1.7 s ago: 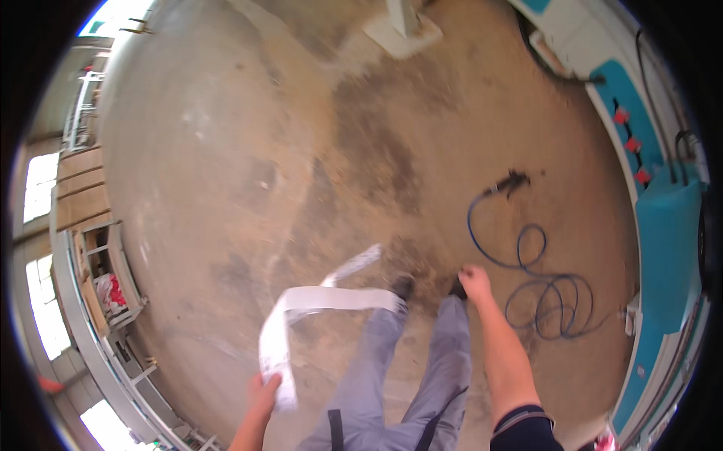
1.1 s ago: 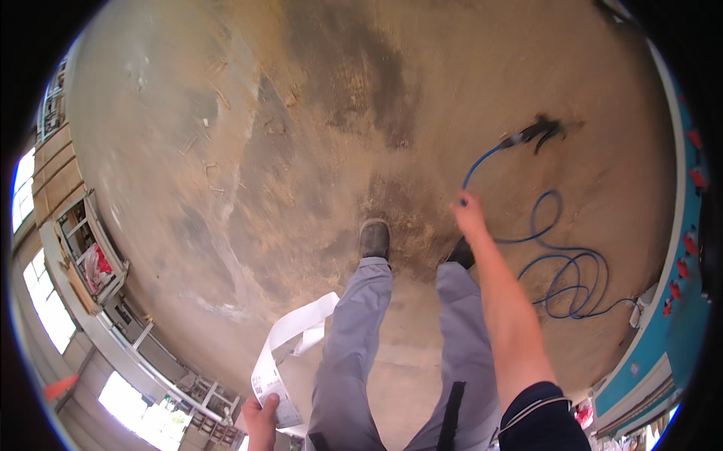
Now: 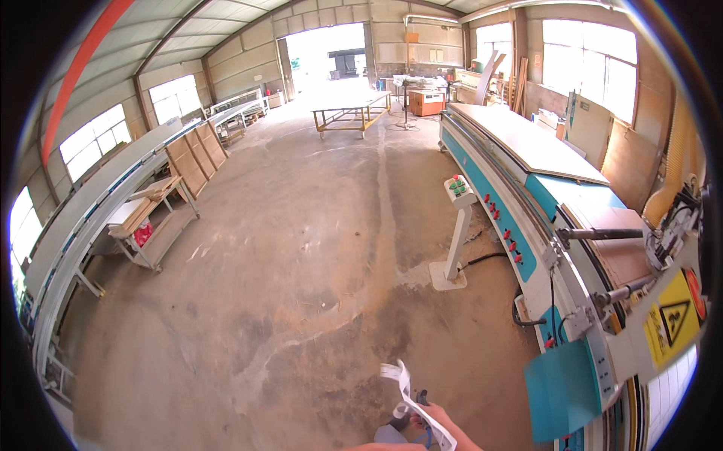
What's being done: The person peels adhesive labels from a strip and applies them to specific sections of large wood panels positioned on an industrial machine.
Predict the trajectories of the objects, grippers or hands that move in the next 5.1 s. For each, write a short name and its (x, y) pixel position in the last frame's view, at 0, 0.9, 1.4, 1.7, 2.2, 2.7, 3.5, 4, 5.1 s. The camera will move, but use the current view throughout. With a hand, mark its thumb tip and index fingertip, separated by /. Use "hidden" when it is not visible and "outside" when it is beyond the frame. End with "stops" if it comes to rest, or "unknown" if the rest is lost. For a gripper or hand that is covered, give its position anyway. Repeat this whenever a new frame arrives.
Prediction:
long white label strip: (420, 413) outside outside outside outside outside hidden hidden hidden
black air blow gun with blue hose: (423, 404) outside hidden hidden outside hidden hidden hidden hidden

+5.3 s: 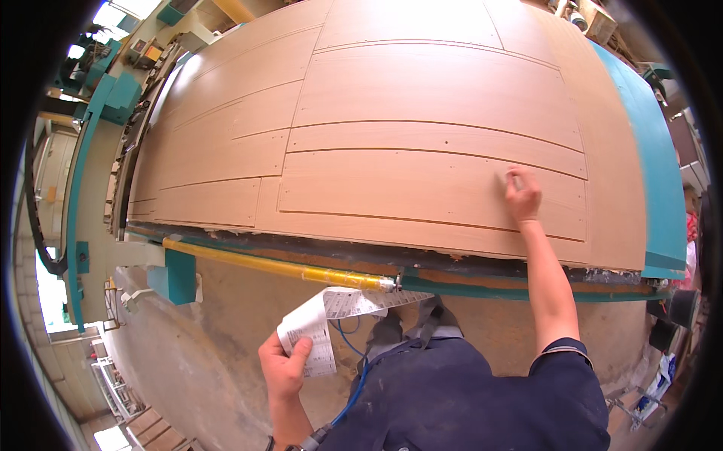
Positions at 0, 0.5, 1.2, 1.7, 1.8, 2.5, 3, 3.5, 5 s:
long white label strip: (311, 327) (318, 304) (308, 311) (302, 372) (304, 395) outside (274, 437) (225, 350) (226, 398)
black air blow gun with blue hose: (303, 444) outside outside outside outside outside hidden hidden outside
small white adhesive label: (516, 180) (487, 185) (480, 182) stops
small white adhesive label: hidden hidden hidden hidden hidden outside (259, 346) (194, 201) (204, 204)
left hand: (307, 338)/(303, 322) (309, 298)/(307, 281) (297, 303)/(307, 293) (319, 386)/(318, 369) (318, 407)/(318, 392) outside (272, 442)/(269, 432) (221, 363)/(220, 357) (227, 406)/(227, 395)
right hand: (509, 174)/(509, 173) (484, 221)/(490, 190) (335, 317)/(314, 297) (325, 380)/(304, 376) (328, 406)/(307, 403) outside (281, 319)/(283, 318) (208, 195)/(210, 192) (234, 400)/(237, 394)

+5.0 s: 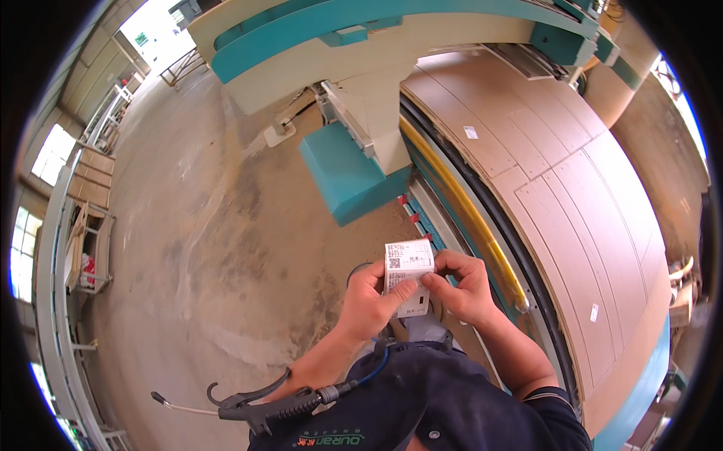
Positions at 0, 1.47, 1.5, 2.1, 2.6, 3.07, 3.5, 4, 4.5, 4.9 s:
long white label strip: (408, 271) (576, 353) (575, 354) (576, 383) (566, 407) (583, 389) (590, 397) outside outside outside
black air blow gun with blue hose: (275, 409) outside outside outside outside hidden hidden hidden outside outside
small white adhesive label: hidden hidden hidden hidden (560, 396) (614, 299) (605, 292) (608, 287) (608, 287) hidden
left hand: (409, 279)/(413, 269) (574, 369)/(580, 352) (572, 370)/(579, 353) (569, 399)/(577, 384) (561, 411)/(565, 400) (579, 405)/(580, 395) (588, 407)/(588, 397) outside outside outside
right hand: (423, 282)/(430, 280) (577, 370)/(580, 366) (578, 370)/(581, 367) (589, 402)/(605, 396) (578, 406)/(579, 398) (622, 306)/(623, 305) (601, 317)/(612, 298) (553, 375)/(560, 362) outside outside

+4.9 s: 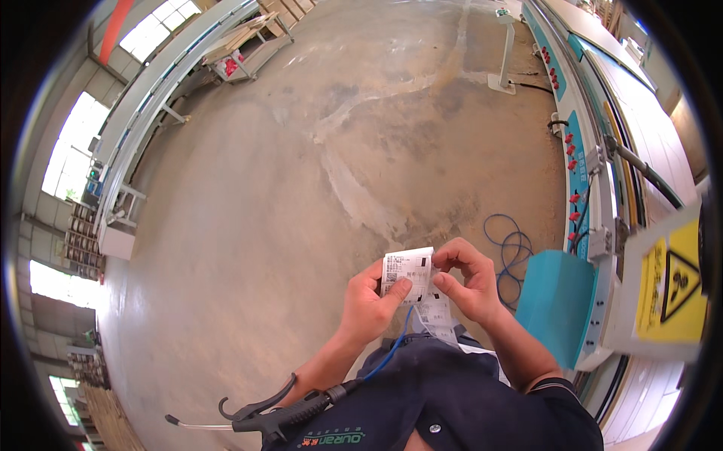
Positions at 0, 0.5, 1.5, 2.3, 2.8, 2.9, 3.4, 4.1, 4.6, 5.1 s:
long white label strip: (409, 276) (453, 104) (508, 24) (552, 32) (571, 37) (574, 39) (580, 39) (579, 32) (578, 31) (573, 30)
black air blow gun with blue hose: (282, 418) (330, 165) (461, 6) (514, 2) (538, 6) (543, 7) (563, 12) (554, 2) (545, 2) (546, 5)
small white adhesive label: hidden hidden hidden (595, 62) (603, 64) (605, 66) (611, 71) stops
left hand: (409, 286)/(413, 270) (451, 119)/(451, 108) (510, 26)/(513, 29) (547, 28)/(551, 32) (568, 33)/(569, 36) (571, 35)/(572, 38) (578, 36)/(579, 39) (579, 31)/(580, 34) (576, 28)/(577, 31) (563, 25)/(569, 30)
right hand: (438, 282)/(441, 270) (466, 114)/(471, 110) (515, 24)/(516, 19) (600, 70)/(599, 71) (606, 71)/(606, 72) (607, 73)/(607, 74) (611, 80)/(612, 80) (601, 72)/(606, 74) (572, 28)/(575, 31) (568, 26)/(569, 28)

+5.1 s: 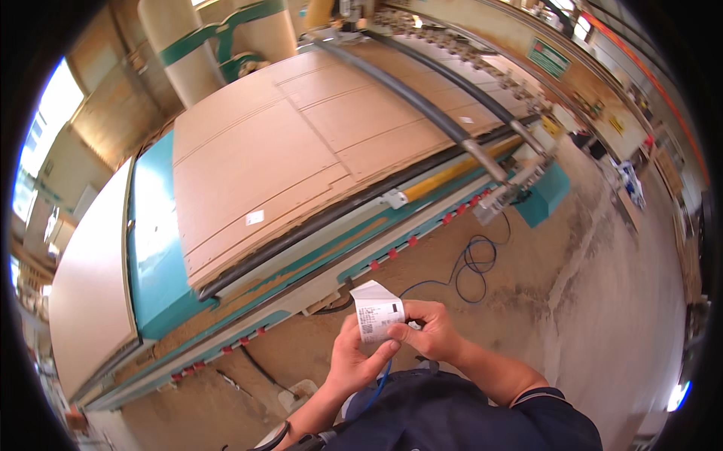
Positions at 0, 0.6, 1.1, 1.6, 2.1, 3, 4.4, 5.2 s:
long white label strip: (377, 311) (612, 334) (644, 287) (653, 241) (637, 187) (576, 119) (560, 101) (580, 130)
black air blow gun with blue hose: (305, 444) (567, 387) (631, 275) (645, 222) (643, 202) hidden (601, 114) (616, 152)
small white adhesive label: hidden hidden hidden hidden hidden (540, 88) (504, 74) (504, 74)
left hand: (393, 343)/(386, 323) (608, 349)/(611, 338) (642, 294)/(642, 293) (652, 242)/(651, 243) (639, 191)/(637, 190) (579, 122)/(574, 119) (564, 103)/(560, 102) (581, 133)/(576, 131)
right hand: (391, 329)/(388, 322) (617, 342)/(619, 327) (648, 292)/(649, 284) (655, 245)/(659, 236) (639, 186)/(638, 184) (539, 88)/(538, 89) (544, 97)/(539, 97) (579, 126)/(578, 126)

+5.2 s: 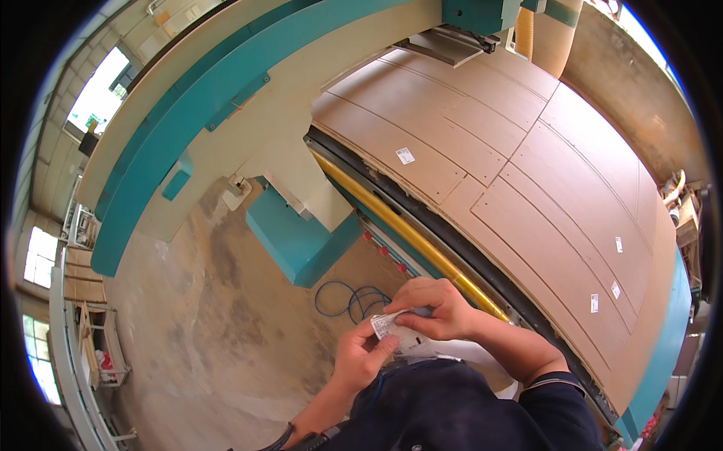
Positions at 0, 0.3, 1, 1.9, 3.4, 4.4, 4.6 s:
long white label strip: (398, 333) (375, 266) (379, 209) (362, 254) (578, 370) outside outside
black air blow gun with blue hose: (307, 443) hidden hidden hidden outside hidden hidden
small white adhesive label: (383, 322) (368, 234) (493, 148) (465, 146) stops
left hand: (393, 337)/(397, 321) (367, 277)/(370, 259) (368, 219)/(370, 207) (345, 274)/(348, 254) (573, 388)/(573, 374) outside outside
right hand: (402, 323)/(392, 311) (374, 239)/(372, 241) (485, 147)/(487, 146) (431, 217)/(432, 210) (580, 390)/(592, 378) outside outside

